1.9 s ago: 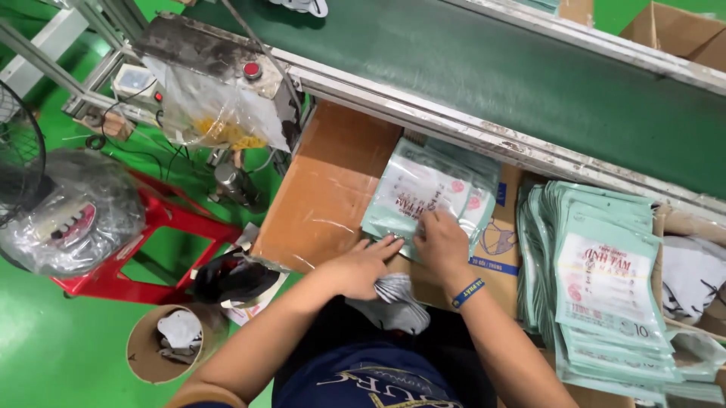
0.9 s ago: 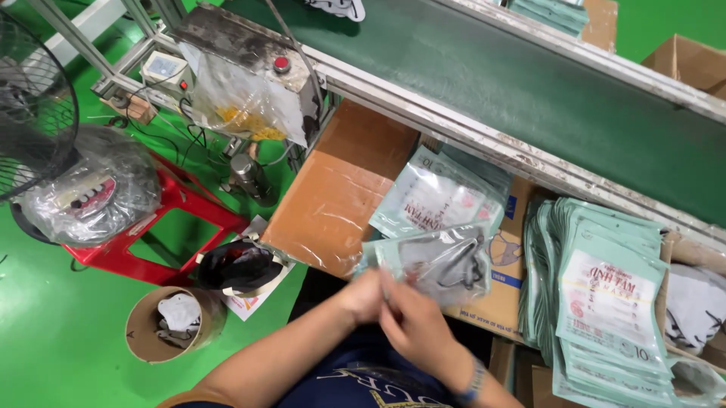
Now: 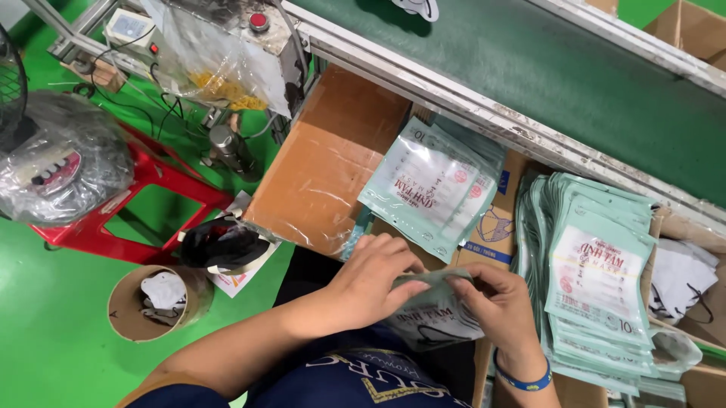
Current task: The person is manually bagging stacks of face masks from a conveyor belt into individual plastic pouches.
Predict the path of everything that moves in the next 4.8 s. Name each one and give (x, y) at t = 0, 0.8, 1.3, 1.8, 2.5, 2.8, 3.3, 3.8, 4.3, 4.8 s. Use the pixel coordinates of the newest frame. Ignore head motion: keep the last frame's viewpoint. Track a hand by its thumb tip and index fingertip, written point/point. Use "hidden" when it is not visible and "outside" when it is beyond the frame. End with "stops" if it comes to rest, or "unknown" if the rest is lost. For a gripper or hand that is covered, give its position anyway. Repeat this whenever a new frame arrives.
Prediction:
stack of grey face masks: (437, 317) (446, 320) (468, 293) hidden hidden hidden hidden hidden hidden hidden
mint green printed plastic pouch: (437, 308) (444, 308) (468, 279) hidden hidden hidden hidden hidden hidden hidden
stack of grey face masks: (415, 8) (415, 8) (415, 8) outside (429, 81) (419, 214) (375, 232) (410, 228) (354, 242) (395, 285)
left hand: (417, 288)/(416, 278) (403, 286)/(391, 275) (414, 263)/(416, 234) (364, 25)/outside (433, 114)/(424, 76) (403, 235)/(422, 194) (362, 241)/(366, 195) (370, 271)/(378, 194) (339, 246)/(350, 197) (370, 276)/(383, 266)
right hand: (456, 286)/(450, 275) (497, 277)/(493, 272) (561, 263)/(555, 256) unknown

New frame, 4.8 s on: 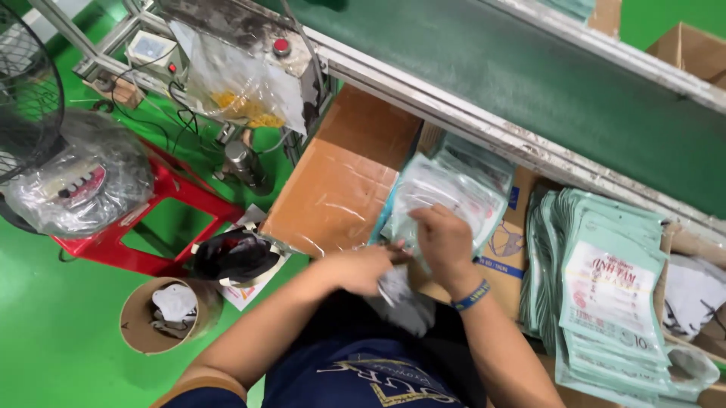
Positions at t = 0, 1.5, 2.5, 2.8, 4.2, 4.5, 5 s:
stack of grey face masks: (402, 299) (386, 247) (447, 236) (453, 313) hidden hidden hidden
mint green printed plastic pouch: (437, 206) (461, 213) (433, 232) (449, 306) hidden hidden hidden
stack of grey face masks: hidden hidden (399, 4) (399, 4) (399, 4) (368, 18) (446, 61)
left hand: (374, 291)/(387, 281) (372, 243)/(376, 231) (405, 257)/(420, 252) (431, 319)/(434, 306) (435, 137)/(432, 108) (372, 65)/(395, 18) (438, 106)/(428, 76)
right hand: (422, 222)/(412, 215) (429, 231)/(428, 209) (408, 279)/(411, 250) (438, 307)/(440, 272) unknown

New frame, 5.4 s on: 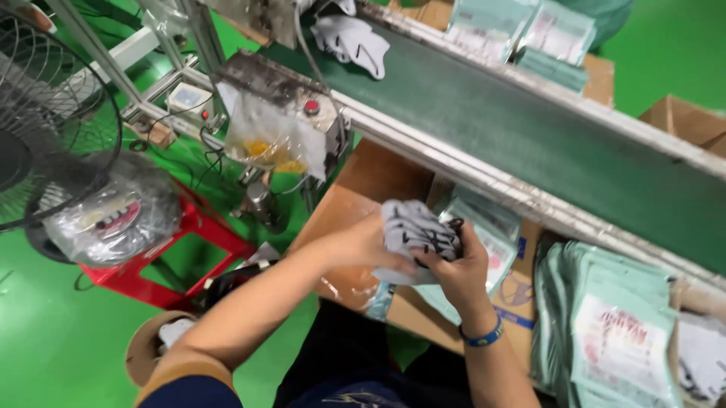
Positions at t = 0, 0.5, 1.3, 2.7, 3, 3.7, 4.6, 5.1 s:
stack of grey face masks: (417, 238) (384, 270) (399, 297) (440, 314) (458, 373) (469, 339) (483, 331) hidden
mint green printed plastic pouch: (471, 263) (471, 263) (467, 253) (425, 314) (453, 366) (468, 335) (475, 322) hidden
left hand: (409, 276)/(428, 220) (372, 288)/(378, 243) (364, 301)/(377, 268) (412, 329)/(422, 322) (431, 360)/(423, 346) (437, 338)/(443, 328) (419, 313)/(418, 280) (424, 145)/(438, 101)
right hand: (418, 253)/(437, 233) (390, 287)/(391, 257) (435, 296)/(438, 290) (396, 345)/(395, 334) (451, 345)/(450, 333) (455, 345)/(453, 337) (492, 334)/(484, 328) (678, 324)/(670, 321)

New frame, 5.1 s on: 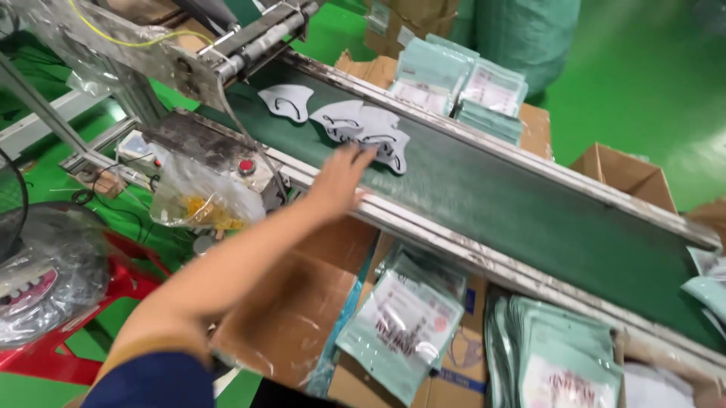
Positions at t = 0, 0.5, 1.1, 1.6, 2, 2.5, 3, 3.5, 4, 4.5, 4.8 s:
stack of grey face masks: (363, 133) (363, 137) (372, 399) outside outside outside outside outside outside (358, 405) outside
mint green printed plastic pouch: (399, 329) (399, 329) (399, 329) (399, 329) (399, 329) (399, 329) (397, 314) (400, 321) (411, 368) (395, 353) outside
left hand: (366, 193)/(375, 150) (366, 139)/(367, 140) (362, 307)/(357, 234) (318, 356)/(332, 290) (321, 370)/(326, 320) outside/(335, 364) outside/(352, 378) outside/(342, 403) (326, 362)/(348, 346) (358, 359)/(364, 341) (368, 407)/(380, 378)
right hand: (635, 359)/(627, 355) (456, 400)/(456, 393) (398, 364)/(408, 331) (324, 379)/(347, 319) (324, 382)/(340, 333) outside/(344, 389) (386, 356)/(388, 349) (379, 352)/(382, 344) (394, 352)/(385, 337) (360, 382)/(375, 343) outside

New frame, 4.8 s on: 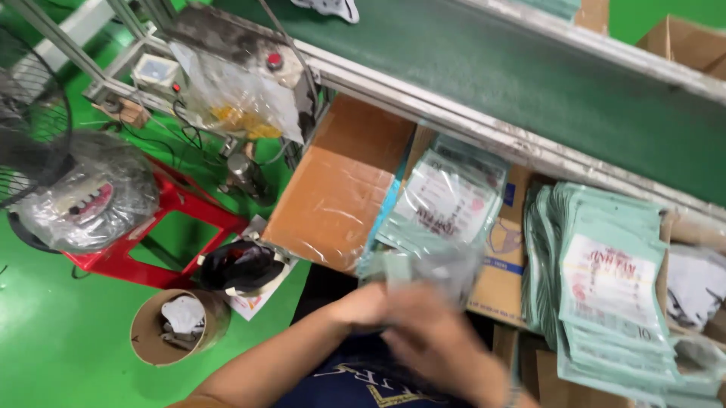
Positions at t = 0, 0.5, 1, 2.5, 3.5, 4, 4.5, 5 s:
stack of grey face masks: (440, 278) (424, 325) (439, 323) (431, 322) (443, 318) (634, 106) stops
mint green printed plastic pouch: (429, 278) (427, 311) (438, 309) (433, 312) (443, 310) (625, 107) stops
stack of grey face masks: (329, 8) (329, 8) (329, 8) (329, 8) (329, 8) (329, 8) (380, 37) (445, 185)
left hand: (411, 291)/(421, 268) (412, 294)/(413, 270) (409, 293)/(406, 287) (414, 298)/(412, 290) (424, 301)/(425, 289) (540, 102)/(549, 46) (396, 54)/(405, 47) (430, 233)/(422, 177)
right hand: (384, 344)/(363, 315) (430, 291)/(433, 290) (471, 289)/(467, 289) (457, 307)/(449, 295) (480, 319)/(463, 298) unknown

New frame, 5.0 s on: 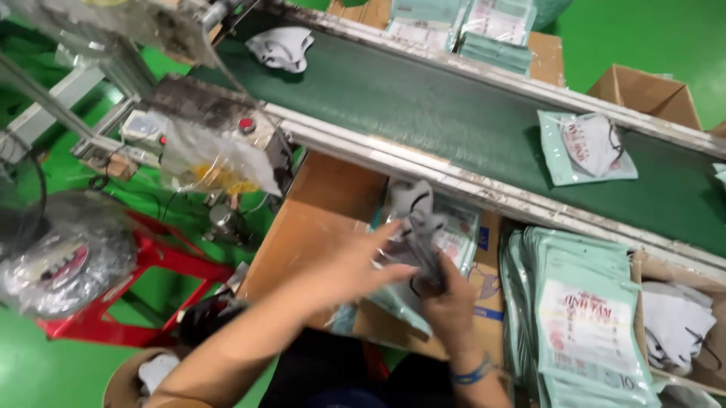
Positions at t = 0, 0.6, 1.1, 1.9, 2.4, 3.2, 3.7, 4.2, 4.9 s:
stack of grey face masks: (417, 232) (363, 303) (338, 290) (349, 300) (313, 290) (402, 344) (382, 275) (414, 337) (410, 373)
mint green printed plastic pouch: (437, 255) (437, 255) (437, 255) (437, 255) (416, 258) (424, 260) (454, 280) (403, 340) (413, 361)
left hand: (407, 278)/(399, 221) (360, 322)/(347, 241) (330, 302)/(316, 234) (345, 298)/(342, 269) (318, 299)/(334, 270) (387, 335)/(398, 319) (390, 279)/(389, 266) (394, 338)/(406, 332) (400, 347)/(397, 336)
right hand: (424, 277)/(434, 246) (391, 311)/(391, 267) (351, 316)/(356, 272) (348, 319)/(348, 287) (409, 311)/(407, 296) (429, 275)/(415, 263) (397, 292)/(403, 260) (356, 399)/(338, 370) (427, 347)/(426, 342)

